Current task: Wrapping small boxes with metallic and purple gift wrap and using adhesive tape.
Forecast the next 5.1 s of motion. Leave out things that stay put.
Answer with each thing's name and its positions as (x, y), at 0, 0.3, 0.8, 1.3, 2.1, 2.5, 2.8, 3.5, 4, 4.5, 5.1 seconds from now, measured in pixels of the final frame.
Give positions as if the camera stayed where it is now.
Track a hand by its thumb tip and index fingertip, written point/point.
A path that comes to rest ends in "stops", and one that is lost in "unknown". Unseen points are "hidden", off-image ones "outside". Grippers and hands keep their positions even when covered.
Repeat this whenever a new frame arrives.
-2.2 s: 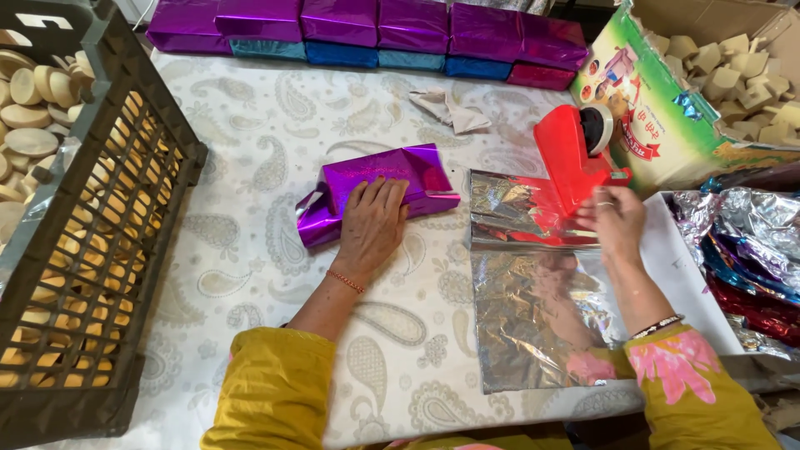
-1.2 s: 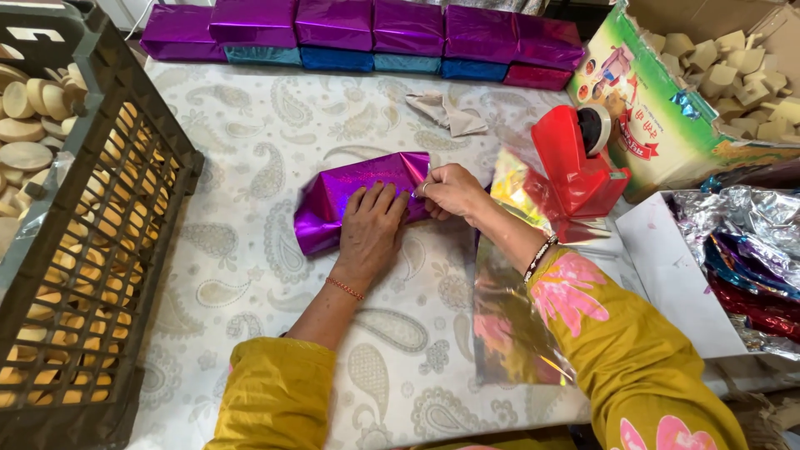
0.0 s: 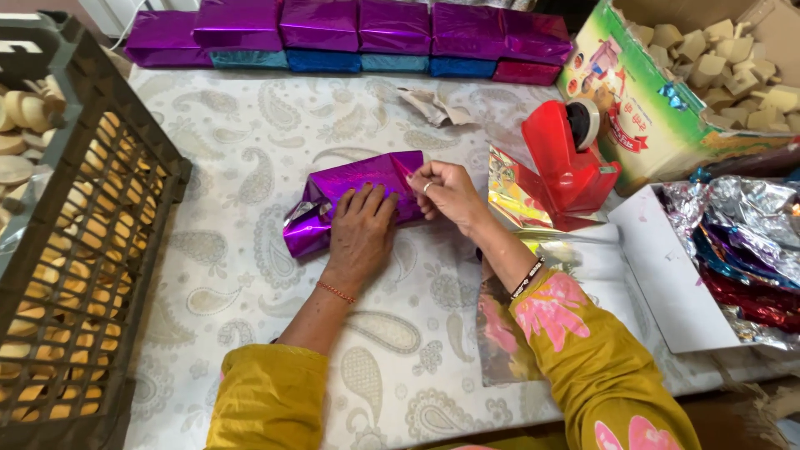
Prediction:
box partly wrapped in purple foil: (364, 199) (366, 199) (365, 199) (360, 198) (362, 200) (366, 197) (367, 202) (399, 162) (418, 163) (431, 163) (451, 145)
left hand: (394, 215)/(393, 195) (394, 215)/(396, 195) (395, 213)/(395, 193) (395, 215)/(395, 194) (347, 182)/(328, 179) (376, 235)/(342, 158) (372, 242)/(334, 157) (406, 214)/(355, 146) (419, 216)/(392, 171) (431, 224)/(378, 162) (345, 181)/(313, 170)
right hand: (409, 181)/(413, 189) (446, 165)/(437, 171) (486, 161)/(483, 160) (436, 210)/(435, 185) (436, 218)/(429, 193) (439, 216)/(434, 191) (439, 215)/(436, 189) (443, 205)/(446, 190) (451, 196)/(437, 178) (452, 186)/(447, 176) (469, 175)/(469, 161)

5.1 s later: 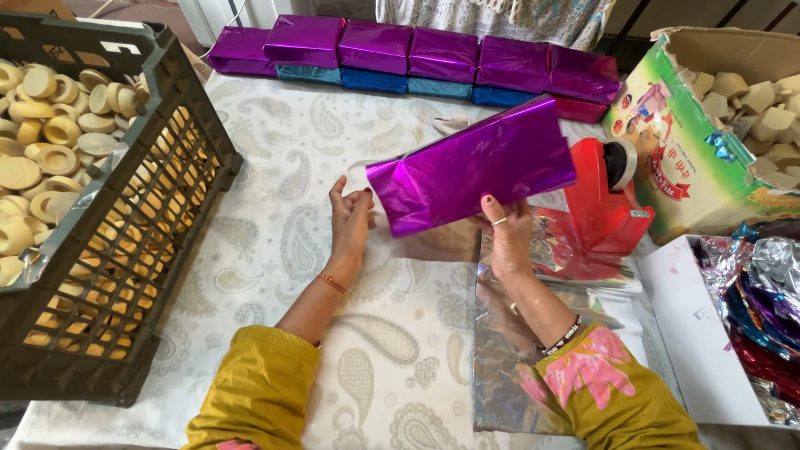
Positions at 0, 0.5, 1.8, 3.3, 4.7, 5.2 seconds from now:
box partly wrapped in purple foil: (472, 167) (457, 200) (432, 218) (437, 224) stops
left hand: (370, 190)/(344, 177) (373, 200)/(346, 173) (405, 227)/(387, 201) (426, 234)/(427, 199) (414, 235)/(423, 192) (391, 193)/(390, 188)
right hand: (485, 198)/(489, 185) (469, 227)/(505, 191) (457, 233)/(480, 198) (449, 249)/(474, 193) (455, 244)/(474, 196) (452, 248)/(469, 199)

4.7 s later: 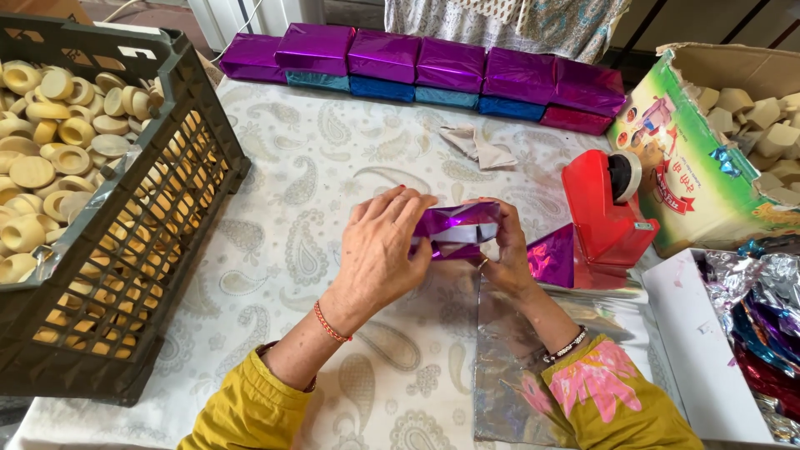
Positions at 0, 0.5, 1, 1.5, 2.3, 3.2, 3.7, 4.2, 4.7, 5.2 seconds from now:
left hand: (423, 240)/(432, 198) (402, 199)/(400, 194) (404, 207)/(394, 185) (411, 212)/(409, 204) (413, 205)/(407, 200) (415, 256)/(421, 225) (422, 241)/(418, 225) (427, 236)/(402, 192) (427, 240)/(430, 225) (415, 245)/(435, 236)
right hand: (463, 251)/(482, 204) (459, 255)/(477, 207) (459, 245)/(484, 201) (459, 256)/(478, 207) (462, 257)/(468, 227) (465, 255)/(467, 222) (457, 245)/(462, 226) (459, 235)/(478, 203) (459, 239)/(461, 217) (469, 248)/(458, 239)

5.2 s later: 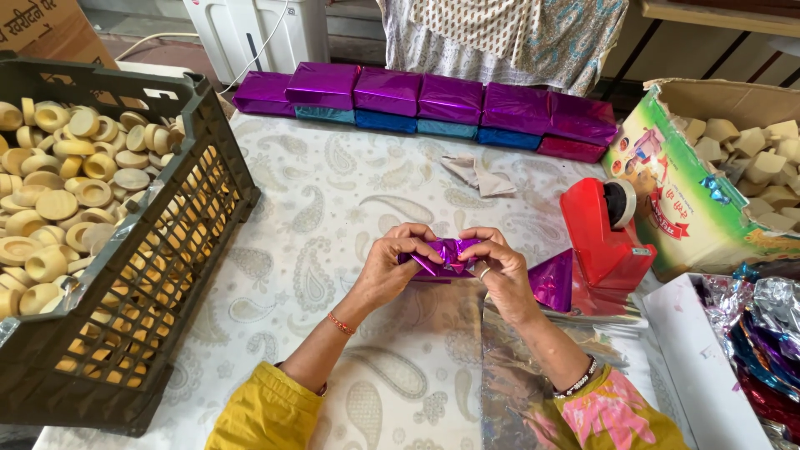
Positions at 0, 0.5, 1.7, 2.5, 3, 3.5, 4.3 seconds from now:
left hand: (420, 267)/(439, 259) (418, 268)/(436, 264) (440, 267)/(433, 242) (422, 261)/(419, 213) (432, 266)/(411, 235) (432, 264)/(414, 231) (432, 255)/(406, 233)
right hand: (472, 270)/(461, 261) (470, 274)/(460, 264) (462, 259)/(470, 237) (479, 256)/(483, 224) (470, 268)/(472, 249) (466, 266)/(457, 252) (463, 244)/(455, 234)

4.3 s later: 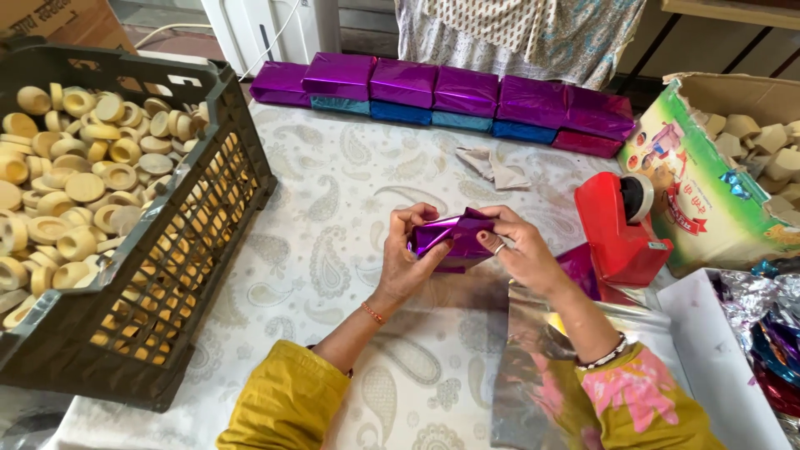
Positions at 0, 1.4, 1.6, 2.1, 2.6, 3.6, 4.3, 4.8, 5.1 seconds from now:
left hand: (448, 243)/(423, 221) (440, 241)/(449, 235) (438, 242)/(450, 239) (436, 244)/(447, 238) (437, 245)/(448, 240) (452, 239)/(446, 218) (444, 240)/(445, 227) (443, 243)/(442, 227) (435, 246)/(442, 236)
right hand: (479, 233)/(471, 223) (477, 240)/(471, 233) (482, 239)/(471, 234) (464, 252)/(466, 230) (459, 259)/(464, 226) (466, 245)/(469, 222) stops

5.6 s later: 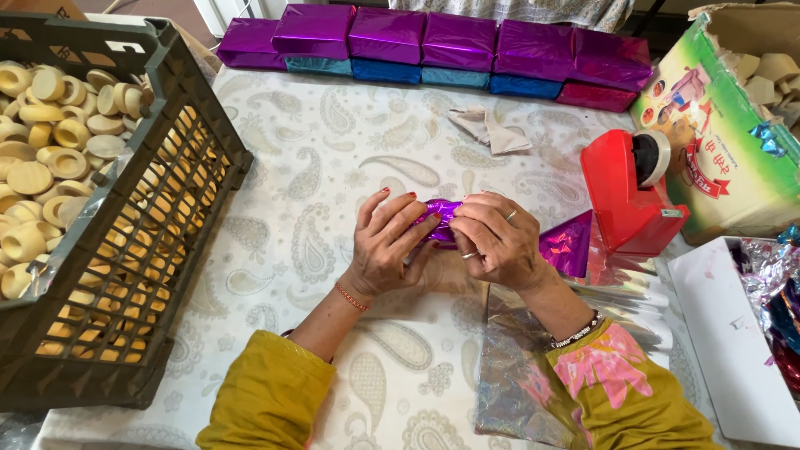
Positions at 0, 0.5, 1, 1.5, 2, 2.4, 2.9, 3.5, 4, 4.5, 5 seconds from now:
left hand: (431, 237)/(434, 218) (431, 227)/(433, 211) (431, 229)/(427, 198) (429, 228)/(428, 207) (425, 222)/(428, 210) (429, 228)/(431, 214) (430, 228)/(431, 207) (429, 229)/(430, 208) (426, 229)/(429, 209) (426, 229)/(429, 208) (428, 229)/(430, 203)
right hand: (455, 225)/(456, 220) (448, 233)/(454, 198) (456, 227)/(450, 206) (455, 227)/(451, 207) (453, 228)/(449, 210) (452, 225)/(450, 211) (459, 219)/(460, 192) (467, 216)/(465, 193) (511, 208)/(508, 194) (468, 224)/(464, 207) (467, 223)/(457, 201)

